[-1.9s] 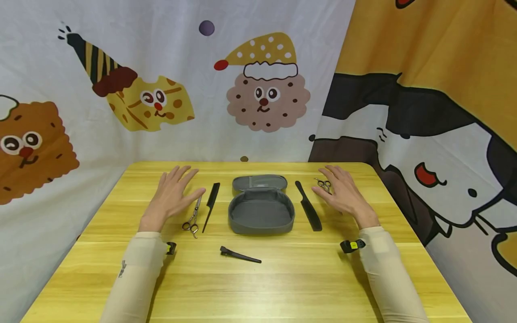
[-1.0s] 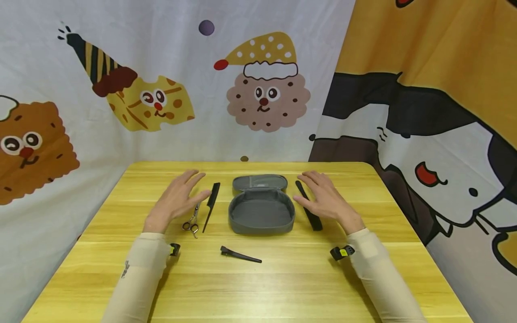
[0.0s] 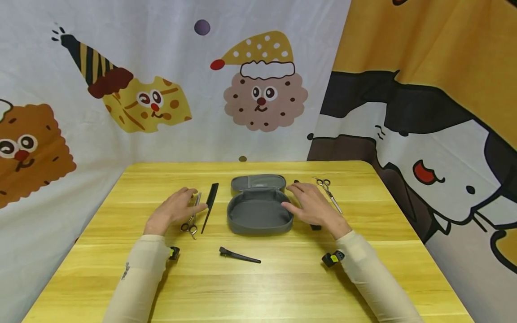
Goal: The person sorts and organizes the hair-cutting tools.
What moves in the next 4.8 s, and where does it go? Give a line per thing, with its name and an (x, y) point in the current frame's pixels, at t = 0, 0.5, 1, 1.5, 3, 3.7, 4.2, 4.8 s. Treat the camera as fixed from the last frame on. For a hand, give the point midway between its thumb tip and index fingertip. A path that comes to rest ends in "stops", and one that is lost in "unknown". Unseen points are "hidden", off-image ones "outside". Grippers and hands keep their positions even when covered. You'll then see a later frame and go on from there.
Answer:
silver hair-cutting scissors: (193, 217) (193, 217) (193, 217) (193, 214) (191, 200) (201, 185) (217, 187) (232, 197)
left hand: (202, 198) (201, 206) (199, 210) (199, 212) (194, 201) (203, 188) (219, 190) (233, 199)

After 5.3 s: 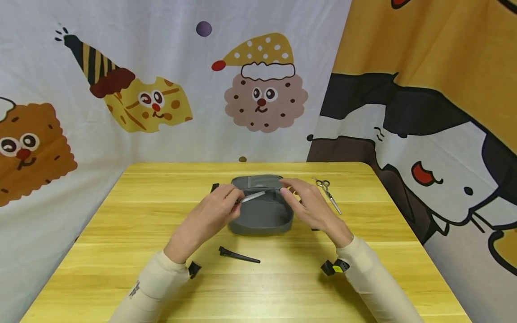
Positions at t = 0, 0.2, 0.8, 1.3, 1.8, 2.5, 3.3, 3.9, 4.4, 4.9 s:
silver hair-cutting scissors: (242, 201) (246, 205) (257, 212) (258, 213) (259, 211) (259, 210) (257, 201) (265, 190) (262, 194) (260, 198)
left hand: (241, 202) (247, 206) (257, 214) (257, 214) (257, 214) (258, 212) (252, 198) (244, 192) (250, 198) (249, 200)
right hand: (281, 187) (276, 193) (268, 210) (268, 215) (268, 216) (268, 213) (277, 204) (287, 195) (283, 199) (280, 202)

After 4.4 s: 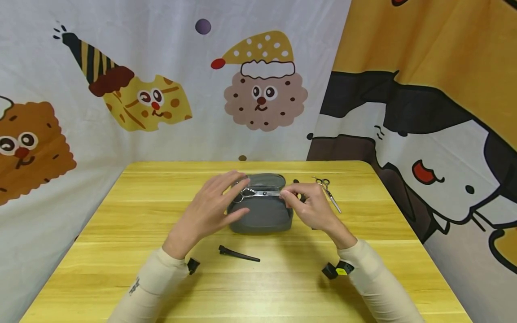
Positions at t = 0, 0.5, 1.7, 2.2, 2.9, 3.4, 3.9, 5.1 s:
right hand: (283, 198) (280, 201) (273, 199) (266, 202) (267, 207) (269, 206) (272, 200) (276, 196)

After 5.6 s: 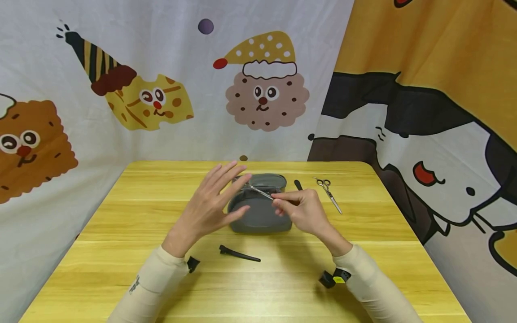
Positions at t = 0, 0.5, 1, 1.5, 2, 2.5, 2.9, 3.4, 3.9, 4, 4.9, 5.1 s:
silver hair-cutting scissors: (264, 194) (264, 192) (263, 191) (263, 198) (261, 201) (261, 201) (260, 201) (260, 202) (256, 198) (254, 196) (232, 184) (228, 182)
left hand: (250, 193) (250, 192) (253, 196) (253, 195) (250, 194) (250, 196) (249, 195) (250, 196) (244, 192) (243, 191) (224, 182) (219, 181)
right hand: (273, 201) (275, 201) (275, 201) (272, 205) (270, 208) (270, 208) (270, 205) (271, 195) (281, 185) (283, 184) (289, 182) (287, 183)

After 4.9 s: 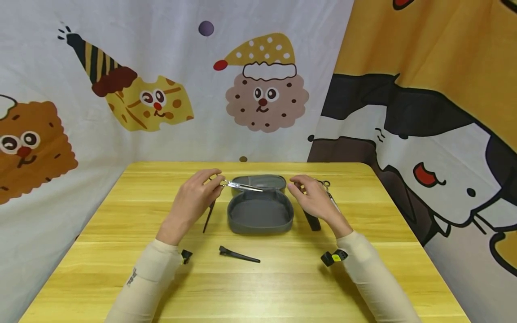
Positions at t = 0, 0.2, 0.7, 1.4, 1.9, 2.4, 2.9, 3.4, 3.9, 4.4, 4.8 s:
silver hair-cutting scissors: (232, 185) (228, 183) (220, 180) (221, 178) (222, 176) (225, 178) (229, 179) (231, 180) (235, 179) (241, 178) (243, 178)
left hand: (223, 183) (219, 182) (212, 182) (213, 180) (215, 178) (217, 181) (216, 183) (220, 185) (225, 184) (231, 182) (235, 181)
right hand: (289, 183) (287, 184) (284, 191) (281, 195) stops

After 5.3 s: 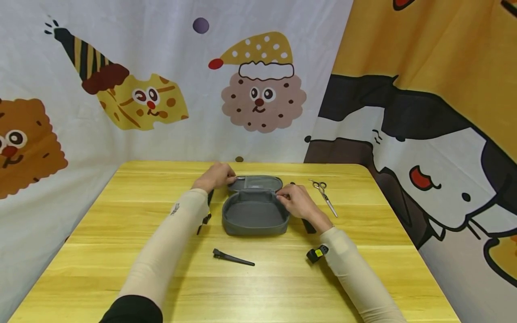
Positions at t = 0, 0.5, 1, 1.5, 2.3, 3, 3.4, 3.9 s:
left hand: (236, 182) (240, 180) (244, 181) (242, 184) (245, 184) (247, 182) (249, 180) (252, 174)

